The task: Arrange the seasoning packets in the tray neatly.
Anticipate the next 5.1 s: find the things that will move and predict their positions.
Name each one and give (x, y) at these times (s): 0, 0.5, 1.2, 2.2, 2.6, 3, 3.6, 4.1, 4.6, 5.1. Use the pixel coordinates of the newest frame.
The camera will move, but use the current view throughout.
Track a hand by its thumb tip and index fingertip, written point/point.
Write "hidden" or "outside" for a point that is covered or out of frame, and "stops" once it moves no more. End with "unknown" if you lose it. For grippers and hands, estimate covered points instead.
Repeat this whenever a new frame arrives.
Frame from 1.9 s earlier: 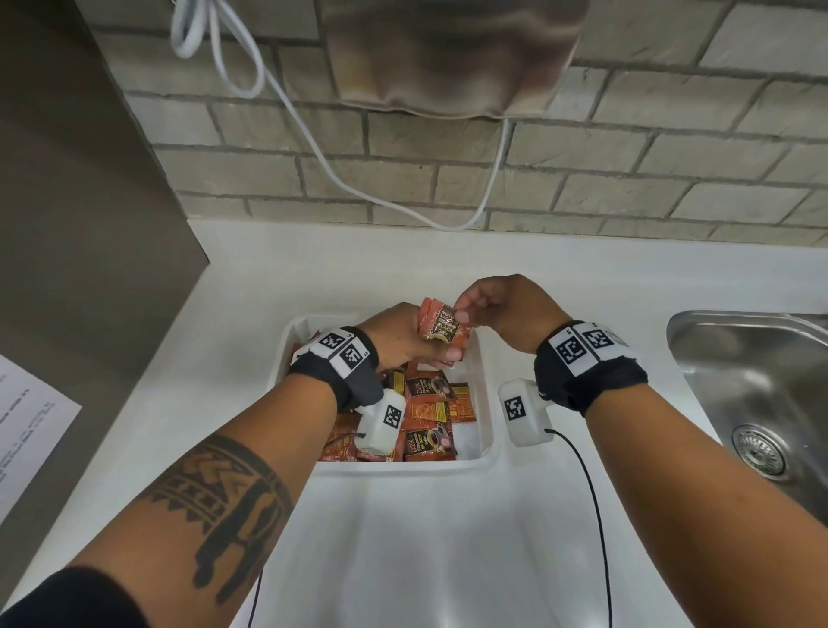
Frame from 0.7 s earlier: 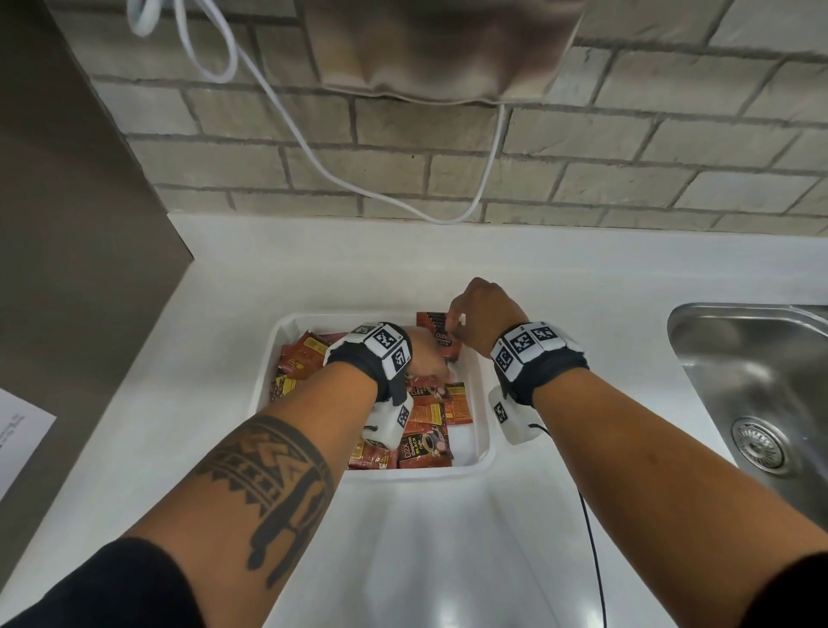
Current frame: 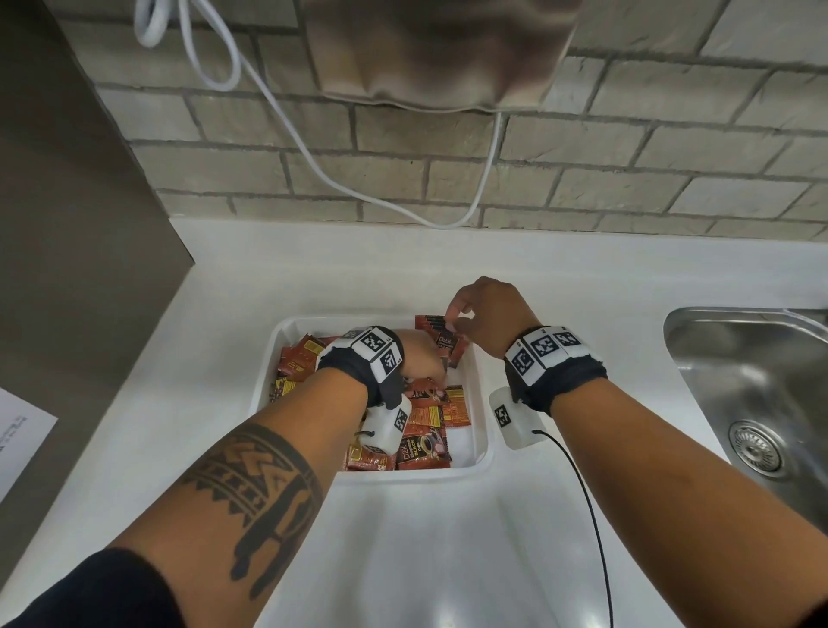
orange seasoning packet: hidden (443, 322) (444, 341) (445, 341) (448, 343) (446, 345) (446, 345) (446, 345) hidden hidden
left hand: (449, 381)/(431, 372) (455, 353)/(450, 340) (439, 379)/(439, 369) (446, 370)/(443, 367) (434, 369)/(430, 368) (406, 392)/(402, 379) (412, 425)/(407, 393) (419, 428)/(425, 386) (436, 408)/(441, 375) (444, 390)/(439, 373)
right hand: (455, 323)/(449, 324) (455, 313)/(458, 313) (453, 334)/(453, 332) (451, 336)/(450, 327) (464, 319)/(452, 322) (437, 394)/(446, 396) (448, 417)/(453, 398) (447, 420)/(447, 395) (461, 356)/(460, 347) (463, 329)/(458, 332)

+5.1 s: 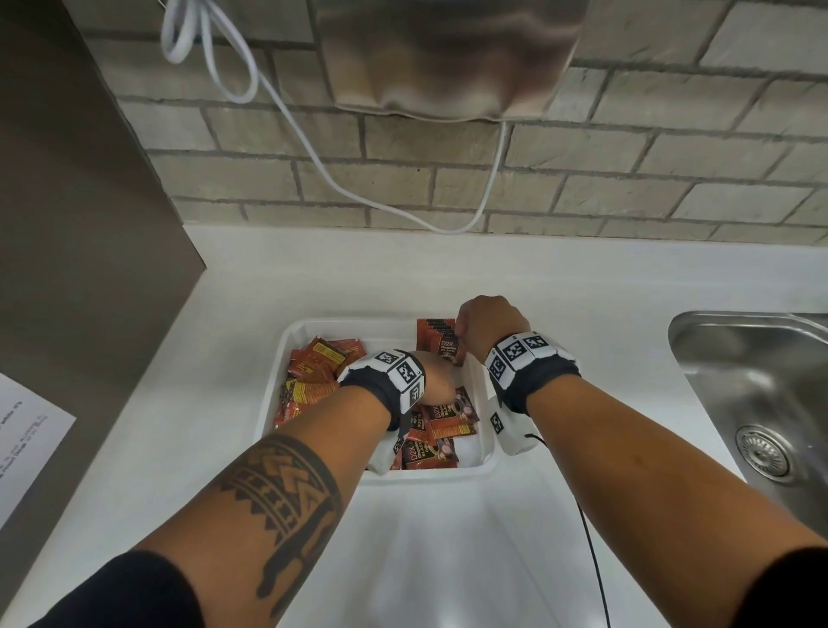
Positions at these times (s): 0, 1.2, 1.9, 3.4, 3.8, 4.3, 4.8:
left hand: (451, 392)/(445, 376) (448, 423)/(439, 401) (440, 427)/(447, 390) (443, 396)/(446, 370) (445, 401)/(449, 379) (433, 424)/(423, 390) (436, 418)/(442, 383)
right hand: (470, 332)/(464, 335) (458, 424)/(466, 412) (469, 397)/(473, 396) (469, 362)/(454, 351) (468, 355)/(445, 345) (477, 371)/(454, 369) (478, 367)/(449, 361)

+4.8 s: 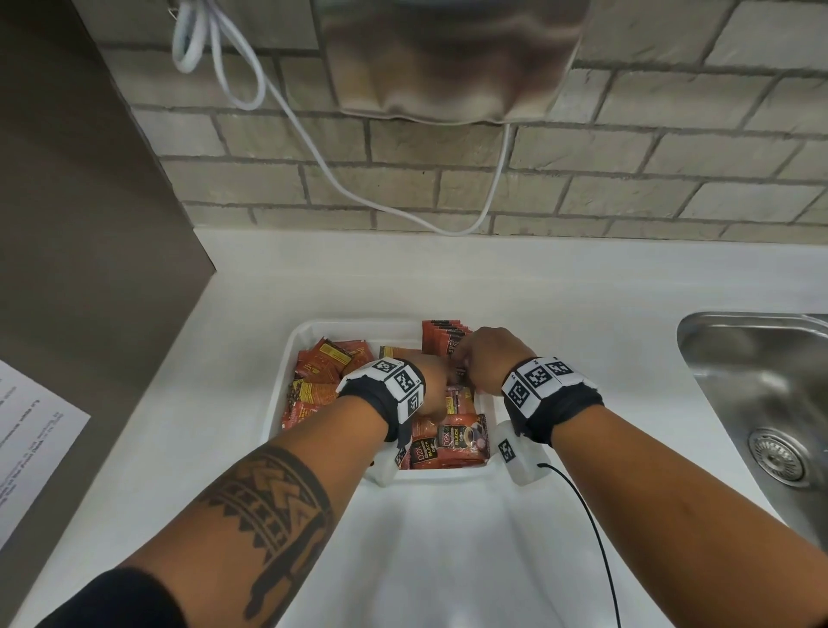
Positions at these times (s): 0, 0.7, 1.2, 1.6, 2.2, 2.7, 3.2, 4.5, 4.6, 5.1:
left hand: (441, 419)/(447, 384) (444, 413)/(451, 368) (447, 413)/(460, 368) (443, 407)/(437, 384) (388, 378)/(371, 372) (373, 379)/(353, 376) (378, 382)/(361, 371) (377, 386)/(361, 379) stops
right hand: (483, 368)/(454, 362) (464, 355)/(464, 345) (473, 351)/(464, 349) (482, 352)/(462, 359) (453, 425)/(446, 404) (448, 454)/(447, 421) (449, 447)/(449, 420) (451, 439)/(452, 427) (450, 438)/(451, 424) (441, 451)/(445, 432)

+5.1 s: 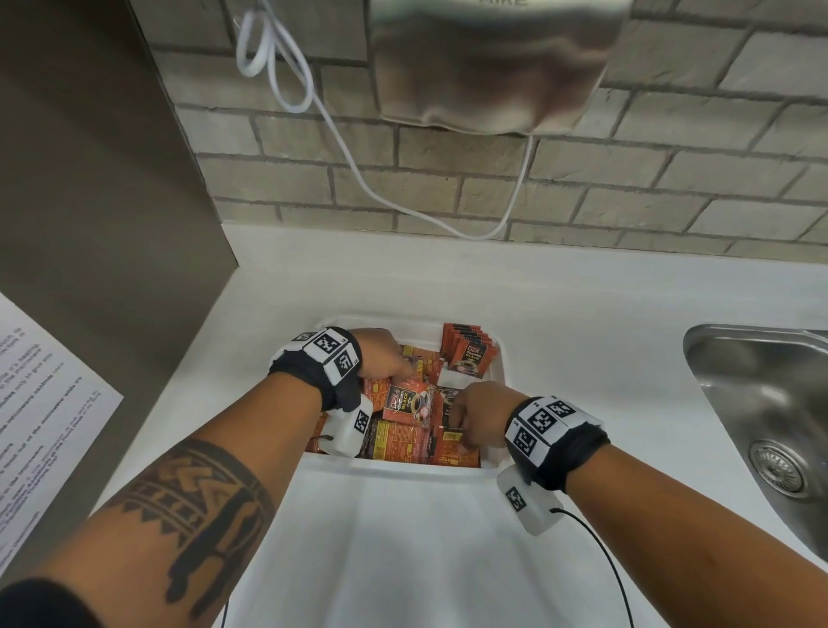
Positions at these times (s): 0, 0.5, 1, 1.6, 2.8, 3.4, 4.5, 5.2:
bunch of orange seasoning packets: (409, 403) (408, 402) (404, 402) (385, 380) (380, 336) (403, 330) (398, 331) (420, 323)
small bunch of orange seasoning packets: (454, 444) (451, 444) (450, 437) (454, 369) (403, 348) (432, 320) (440, 334) (456, 349)
left hand: (399, 378)/(387, 373) (402, 379)/(392, 376) (397, 383)/(388, 377) (382, 362)/(383, 359) (387, 333)/(395, 299) (417, 322)/(408, 299) (421, 315)/(400, 293) (421, 314)/(409, 294)
right hand: (458, 444)/(461, 427) (459, 449)/(478, 441) (463, 441)/(467, 432) (458, 376)/(464, 382) (406, 351)/(392, 328) (398, 336)/(421, 326) (405, 348)/(422, 325) (461, 329)/(442, 298)

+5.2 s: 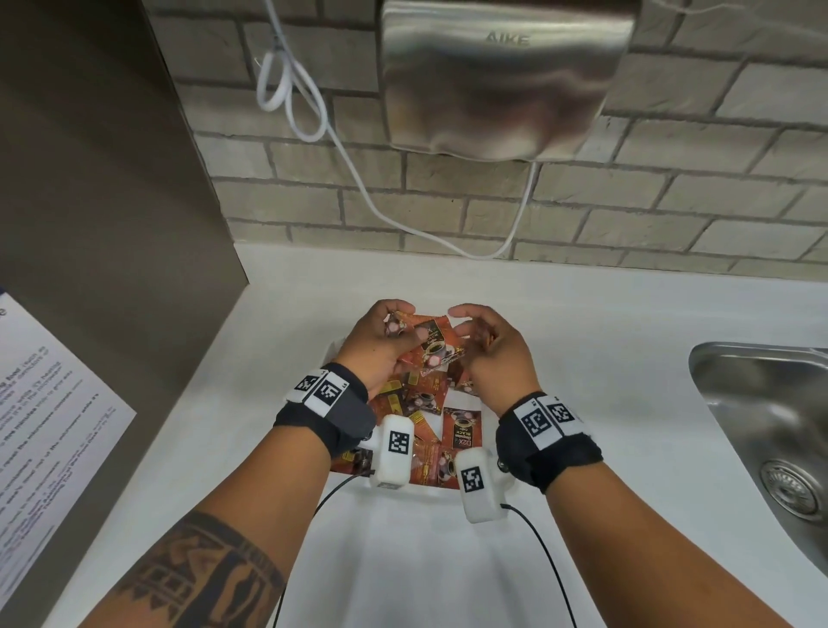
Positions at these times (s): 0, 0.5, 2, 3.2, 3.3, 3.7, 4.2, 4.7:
bunch of orange seasoning packets: (427, 342) (421, 337) (442, 340) (461, 373) (458, 370) (443, 361) (445, 362) (436, 362)
small bunch of orange seasoning packets: (463, 368) (472, 356) (482, 359) hidden hidden hidden hidden hidden
left hand: (428, 333)/(417, 313) (414, 328)/(417, 308) (423, 341)/(421, 316) (460, 392)/(494, 336) (450, 382)/(487, 331) (465, 338)/(464, 302) (474, 358)/(470, 340) (469, 373)/(462, 348)
right hand: (467, 348)/(449, 317) (438, 355)/(448, 321) (459, 331)/(463, 314) (446, 359)/(436, 348) (450, 354)/(442, 347) (447, 349)/(436, 337) (462, 349)/(462, 336) (483, 334)/(484, 333)

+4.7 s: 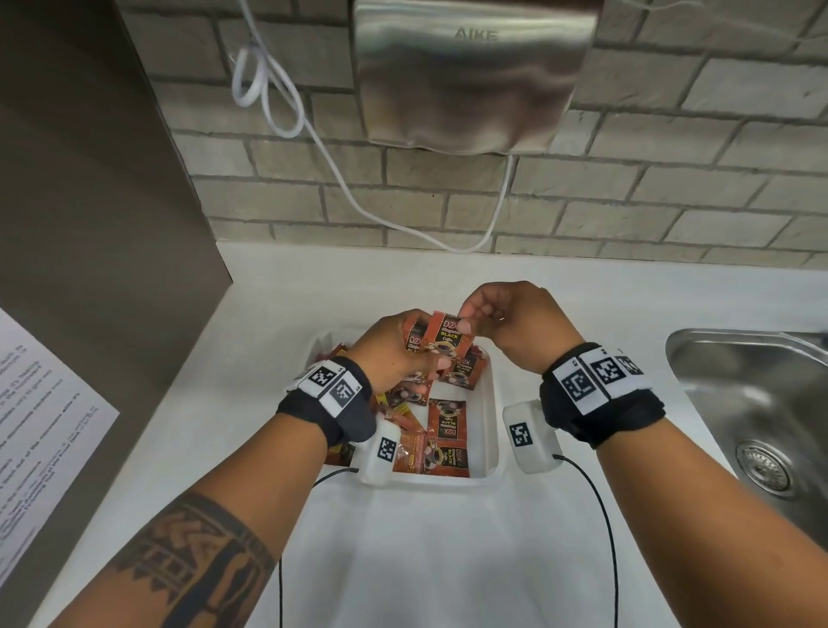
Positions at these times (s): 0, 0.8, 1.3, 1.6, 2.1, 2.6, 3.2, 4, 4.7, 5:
bunch of orange seasoning packets: (418, 352) (437, 409) (439, 408) (437, 407) (436, 364) (416, 406) (424, 405) (435, 404) (439, 383) (433, 374)
orange seasoning packet: (449, 335) (463, 362) (464, 362) (465, 365) (475, 374) hidden hidden hidden hidden hidden
orange seasoning packet: hidden hidden hidden hidden (454, 350) (465, 368) (462, 366) (463, 367) (475, 377) (475, 377)
left hand: (450, 361)/(443, 338) (462, 410)/(459, 402) (465, 411)/(458, 405) (450, 411)/(457, 407) (464, 382)/(473, 362) (452, 410)/(426, 411) (466, 415)/(443, 417) (446, 409)/(439, 414) (463, 390)/(468, 378) (464, 380)/(462, 376)
right hand: (462, 322)/(463, 321) (477, 363)/(471, 364) (480, 362)/(475, 358) (478, 359)/(477, 354) (465, 352)/(468, 345) (479, 350)/(478, 350) (473, 367)/(472, 358) (476, 367)/(474, 360) (460, 365)/(465, 357) (470, 344)/(477, 338)

